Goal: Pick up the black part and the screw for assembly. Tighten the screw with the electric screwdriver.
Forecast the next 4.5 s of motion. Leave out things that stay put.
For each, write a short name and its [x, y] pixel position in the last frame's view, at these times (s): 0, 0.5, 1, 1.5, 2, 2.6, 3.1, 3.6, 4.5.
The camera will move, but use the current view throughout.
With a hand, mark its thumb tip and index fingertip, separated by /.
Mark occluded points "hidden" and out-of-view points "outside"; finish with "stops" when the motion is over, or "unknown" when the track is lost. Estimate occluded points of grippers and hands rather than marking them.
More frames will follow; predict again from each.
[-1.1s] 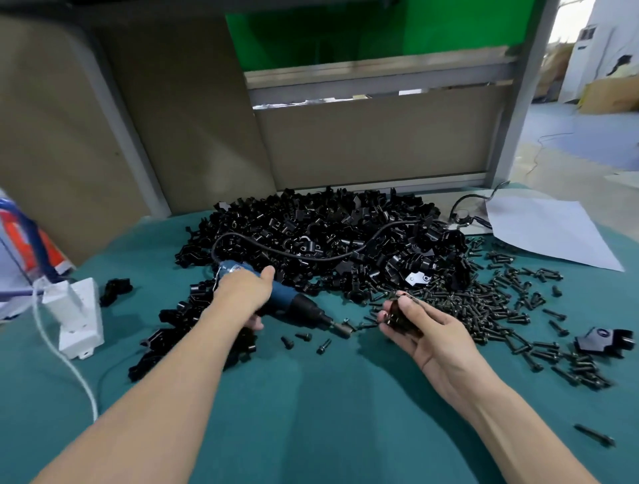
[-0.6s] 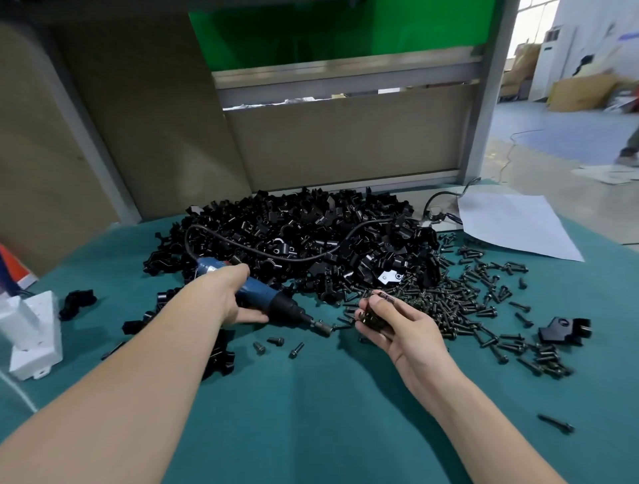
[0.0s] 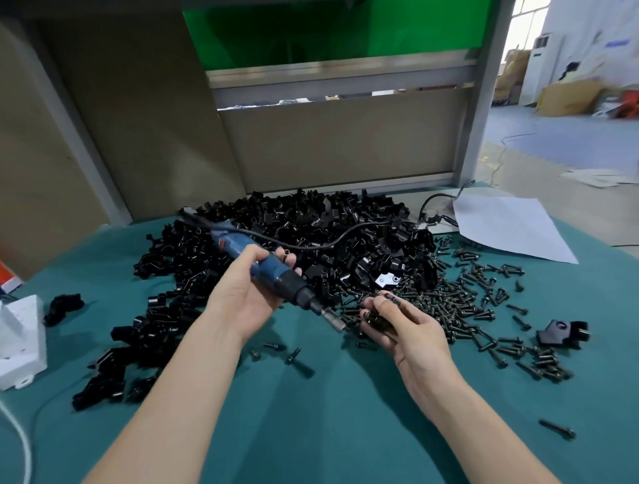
blue electric screwdriver: [272, 271] [272, 251] [280, 261] [284, 265] [286, 267] [288, 263] [290, 262] [291, 262] [264, 258]
black clamp part with screws: [380, 317] [391, 311] [390, 312] [395, 310] [396, 308] [397, 312] [395, 313] [394, 313] [388, 308]
left hand: [277, 253]/[278, 251] [277, 222]/[279, 221] [288, 236]/[286, 235] [292, 239]/[290, 240] [298, 245]/[288, 248] [301, 242]/[290, 247] [303, 242]/[291, 245] [303, 244]/[293, 247] [271, 235]/[267, 240]
right hand: [374, 302]/[369, 300] [383, 297]/[380, 292] [382, 297]/[380, 292] [386, 297]/[383, 293] [388, 299]/[387, 291] [389, 301]/[382, 302] [388, 302]/[382, 303] [384, 301]/[380, 301] [361, 308]/[365, 294]

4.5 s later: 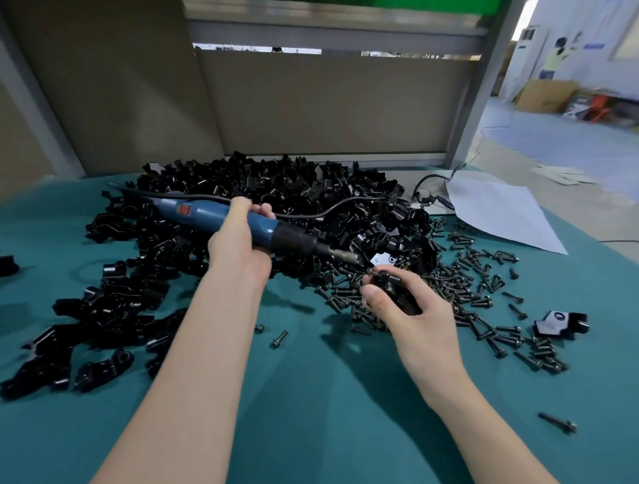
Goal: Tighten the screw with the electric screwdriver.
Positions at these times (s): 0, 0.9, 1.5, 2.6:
blue electric screwdriver: [250, 228] [274, 244] stops
left hand: [260, 200]/[254, 206] [277, 217]/[271, 221] [282, 223]/[276, 225] [285, 228]/[281, 228]

